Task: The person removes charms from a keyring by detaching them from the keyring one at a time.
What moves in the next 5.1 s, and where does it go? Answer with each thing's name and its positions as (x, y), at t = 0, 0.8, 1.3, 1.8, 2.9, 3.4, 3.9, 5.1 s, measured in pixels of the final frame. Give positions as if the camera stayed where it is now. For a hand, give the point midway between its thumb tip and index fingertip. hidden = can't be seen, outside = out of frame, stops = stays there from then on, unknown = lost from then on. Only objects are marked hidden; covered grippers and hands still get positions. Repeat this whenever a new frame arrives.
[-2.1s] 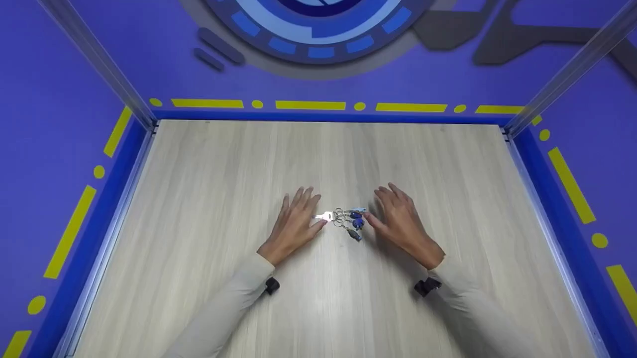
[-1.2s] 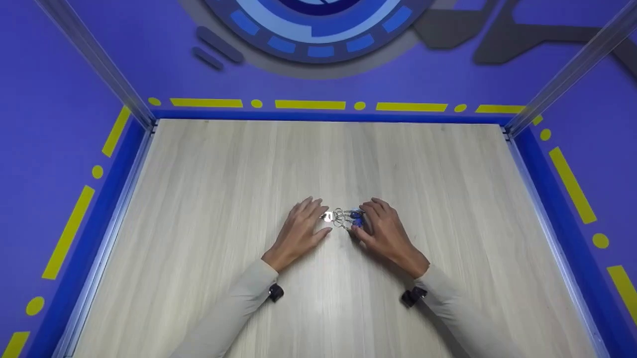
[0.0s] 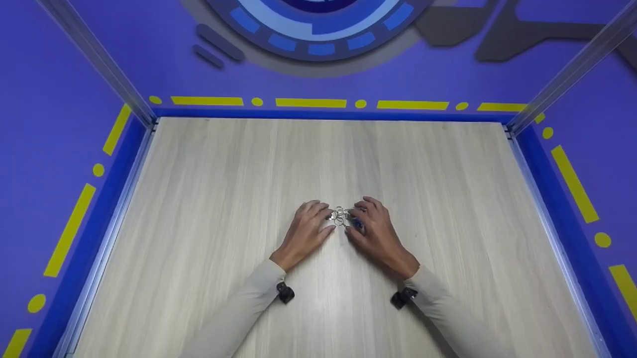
left hand: (337, 222) (337, 221) (338, 222) (340, 224) (347, 228) stops

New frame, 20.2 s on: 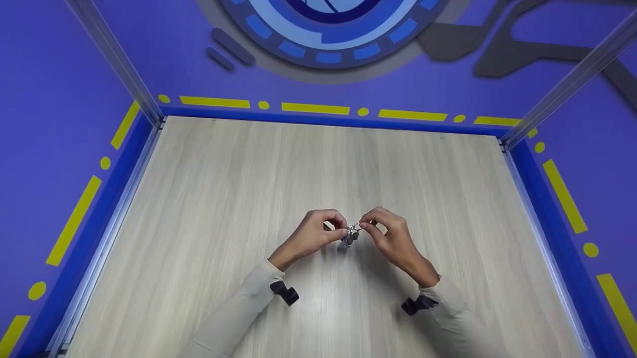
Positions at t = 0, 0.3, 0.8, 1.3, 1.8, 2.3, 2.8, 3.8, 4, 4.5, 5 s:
right hand: (364, 228) (363, 229) (361, 230) (364, 230) (368, 226) (367, 230) (364, 220) (358, 212) (358, 212) (357, 215) (354, 225)

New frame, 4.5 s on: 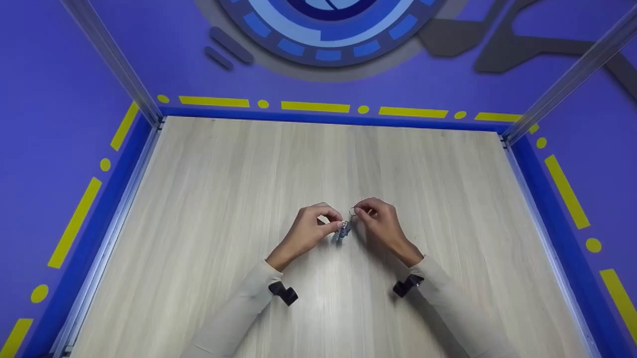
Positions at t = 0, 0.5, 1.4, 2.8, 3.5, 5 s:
right hand: (358, 213) (355, 223) (353, 228) (355, 226) (357, 226) (361, 226)

